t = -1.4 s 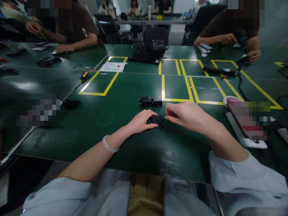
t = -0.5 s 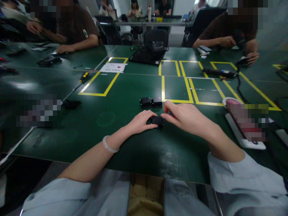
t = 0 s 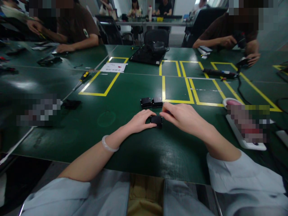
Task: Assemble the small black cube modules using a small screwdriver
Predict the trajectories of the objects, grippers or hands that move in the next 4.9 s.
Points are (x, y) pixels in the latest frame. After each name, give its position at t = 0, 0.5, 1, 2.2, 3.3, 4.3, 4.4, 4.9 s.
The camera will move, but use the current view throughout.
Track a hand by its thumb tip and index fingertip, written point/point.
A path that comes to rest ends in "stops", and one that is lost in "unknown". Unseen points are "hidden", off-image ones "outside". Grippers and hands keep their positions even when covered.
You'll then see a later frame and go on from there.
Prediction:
small black cube module: (156, 121) (154, 120) (151, 120) stops
small black cube module: (146, 103) (146, 103) (146, 103) (153, 91) stops
small thin screwdriver: (162, 111) hidden hidden hidden hidden (157, 113) stops
left hand: (157, 125)/(156, 118) (155, 125)/(154, 117) (152, 125)/(152, 116) (150, 92)/(151, 88) (153, 104)/(155, 102) (152, 125)/(152, 118) stops
right hand: (161, 114)/(165, 114) (157, 113)/(162, 113) (154, 109)/(157, 111) (155, 110)/(158, 111) (156, 110)/(158, 110) (160, 112)/(159, 110) (157, 112)/(160, 112) (156, 114)/(158, 112)

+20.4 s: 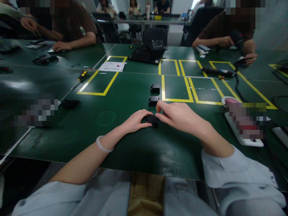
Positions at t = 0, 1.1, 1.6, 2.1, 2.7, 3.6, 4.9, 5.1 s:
right hand: (158, 114)/(159, 112) (155, 110)/(157, 111) (157, 109)/(162, 112) (162, 106)/(161, 106) (163, 109)/(161, 105) (162, 109)/(163, 110) (162, 112)/(160, 110) (160, 112)/(161, 111)

